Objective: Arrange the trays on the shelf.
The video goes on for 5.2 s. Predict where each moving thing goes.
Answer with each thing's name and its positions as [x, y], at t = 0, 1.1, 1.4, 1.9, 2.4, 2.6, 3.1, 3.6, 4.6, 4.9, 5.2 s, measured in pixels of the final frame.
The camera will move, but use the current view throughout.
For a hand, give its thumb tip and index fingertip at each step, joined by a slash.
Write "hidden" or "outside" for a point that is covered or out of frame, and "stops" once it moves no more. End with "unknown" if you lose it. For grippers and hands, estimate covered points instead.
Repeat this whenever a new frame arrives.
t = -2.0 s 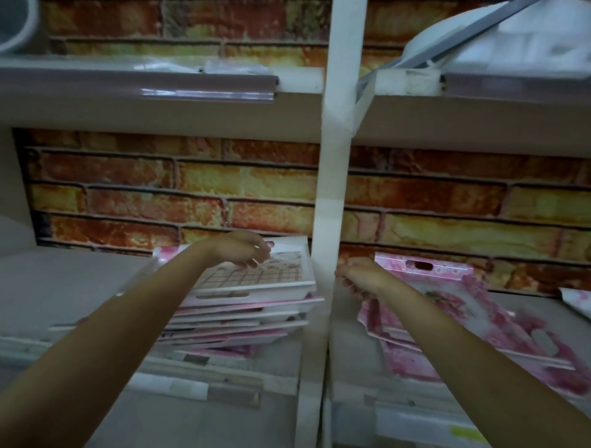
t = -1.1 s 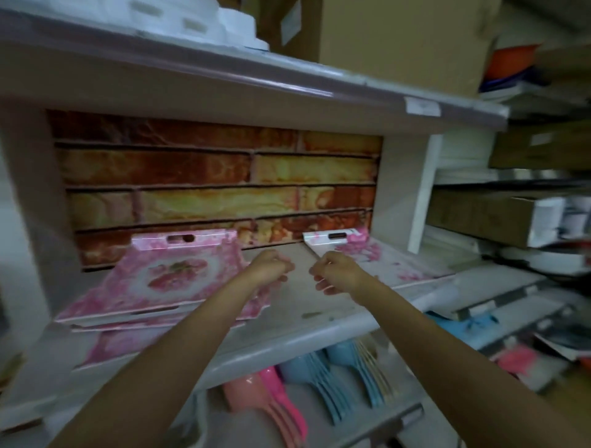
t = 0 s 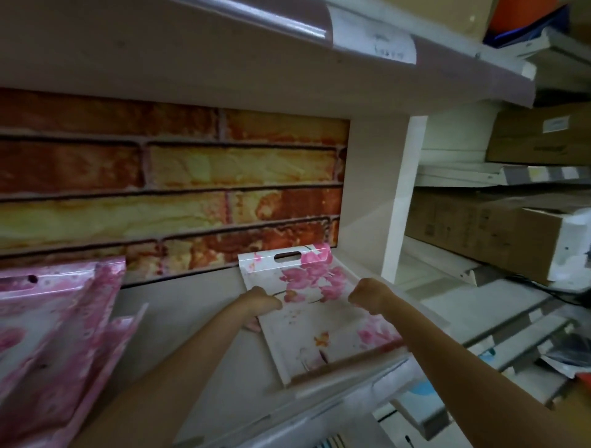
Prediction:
white tray with pink orchid print: [316, 312] [196, 348] outside hidden hidden hidden hidden hidden hidden hidden hidden
left hand: [282, 303]/[272, 302] [69, 345]/[42, 356] outside unknown
right hand: [349, 292]/[356, 299] [276, 299]/[269, 295] [171, 337]/[165, 333] outside unknown

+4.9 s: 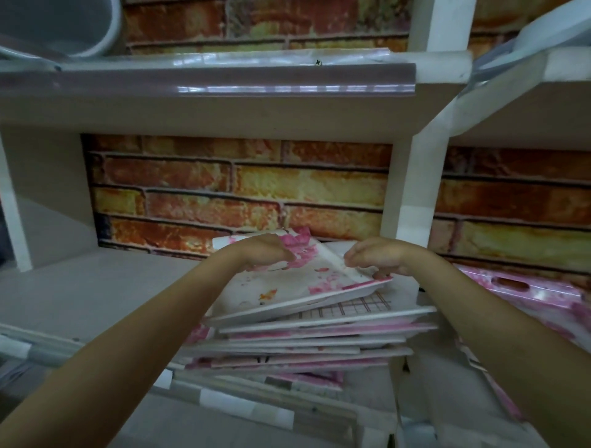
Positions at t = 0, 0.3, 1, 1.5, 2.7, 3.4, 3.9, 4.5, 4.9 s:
pink peony tray: [531, 305] [531, 305] [531, 305] [531, 305] [562, 323] [515, 387] outside outside [28, 335]
left hand: [296, 253]/[289, 253] [316, 268]/[306, 266] [386, 267]/[382, 270] [494, 278]/[492, 280] [500, 295]/[497, 303] [432, 384]/[395, 339] outside outside outside
right hand: [345, 264]/[344, 258] [344, 273]/[340, 268] [399, 277]/[392, 277] [518, 291]/[504, 292] outside outside/[580, 346] [256, 423]/[269, 350] [40, 361]/[39, 346] [102, 327]/[95, 324]

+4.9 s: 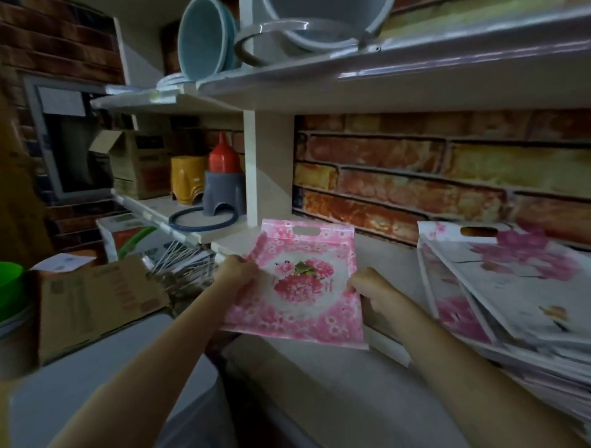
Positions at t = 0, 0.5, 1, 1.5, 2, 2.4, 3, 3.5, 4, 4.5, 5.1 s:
pink peony tray: [300, 283] [313, 262] [321, 252] [331, 252] stops
left hand: [257, 264]/[253, 271] [283, 243]/[284, 251] [306, 235]/[305, 237] [394, 231]/[398, 229] outside outside outside outside outside outside outside
right hand: [351, 291]/[341, 287] [352, 271]/[351, 270] [346, 265]/[350, 266] [389, 243]/[402, 232] outside unknown

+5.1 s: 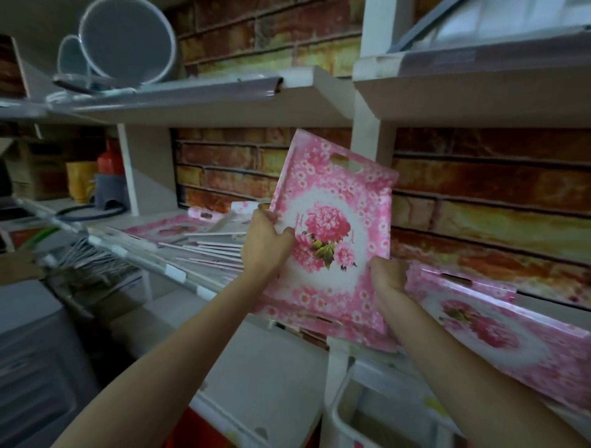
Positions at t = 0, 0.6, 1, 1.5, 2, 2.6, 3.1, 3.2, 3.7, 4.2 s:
pink peony tray: [323, 238] [191, 227] [107, 224] [115, 225] [152, 223] [156, 225] [179, 219] stops
left hand: [287, 227]/[272, 215] [111, 227]/[103, 216] [37, 225]/[36, 226] [72, 215]/[71, 219] [118, 210]/[123, 213] [133, 212]/[135, 213] [168, 193]/[176, 196] [185, 199]/[194, 199] [263, 267]/[258, 263] [417, 327]/[411, 326]
right hand: [373, 264]/[397, 264] [230, 241]/[263, 233] [151, 222]/[178, 213] [145, 222]/[152, 223] [163, 220]/[168, 218] [168, 222]/[168, 216] [175, 196]/[179, 199] [186, 198]/[191, 195] [264, 264]/[264, 259] [422, 339]/[434, 334]

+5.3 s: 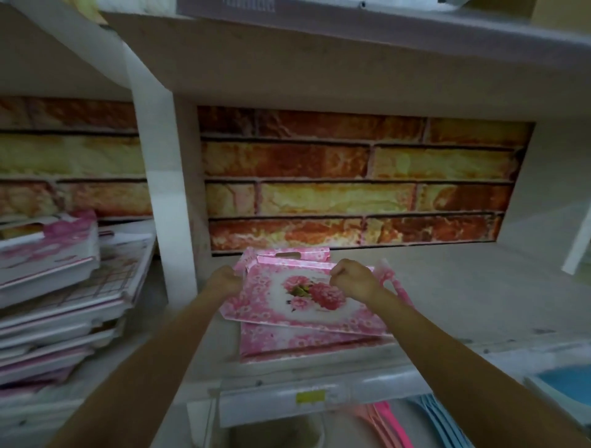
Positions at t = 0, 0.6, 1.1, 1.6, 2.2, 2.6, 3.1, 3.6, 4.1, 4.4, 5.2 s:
pink peony tray: [312, 296] [336, 324] [311, 339] [156, 401] hidden hidden outside outside outside outside outside
left hand: [244, 278]/[237, 286] [241, 286]/[241, 293] [211, 274]/[207, 275] outside unknown
right hand: [333, 282]/[332, 285] [342, 270]/[345, 272] [330, 263]/[336, 278] [225, 273]/[232, 287] outside unknown

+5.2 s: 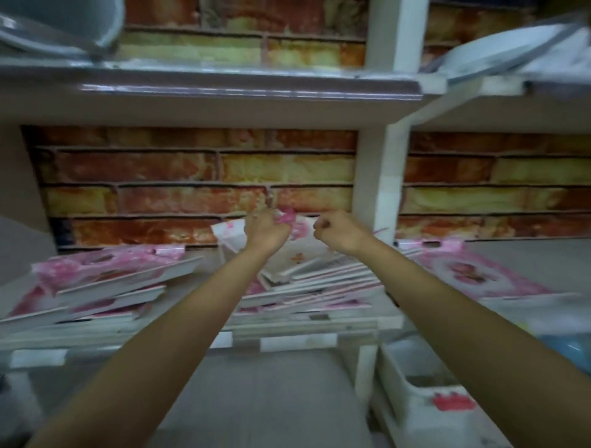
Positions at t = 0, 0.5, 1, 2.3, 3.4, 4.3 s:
pink peony tray: [466, 273] [466, 273] [466, 273] [447, 280] [443, 249] outside
left hand: [293, 226]/[290, 224] [461, 257]/[465, 257] [472, 258]/[462, 255] [438, 273]/[426, 264] [455, 263]/[448, 250] outside
right hand: [315, 230]/[315, 239] [491, 266]/[492, 280] [508, 257]/[502, 260] [496, 275]/[492, 270] [514, 249]/[494, 242] [302, 381]/[287, 343]

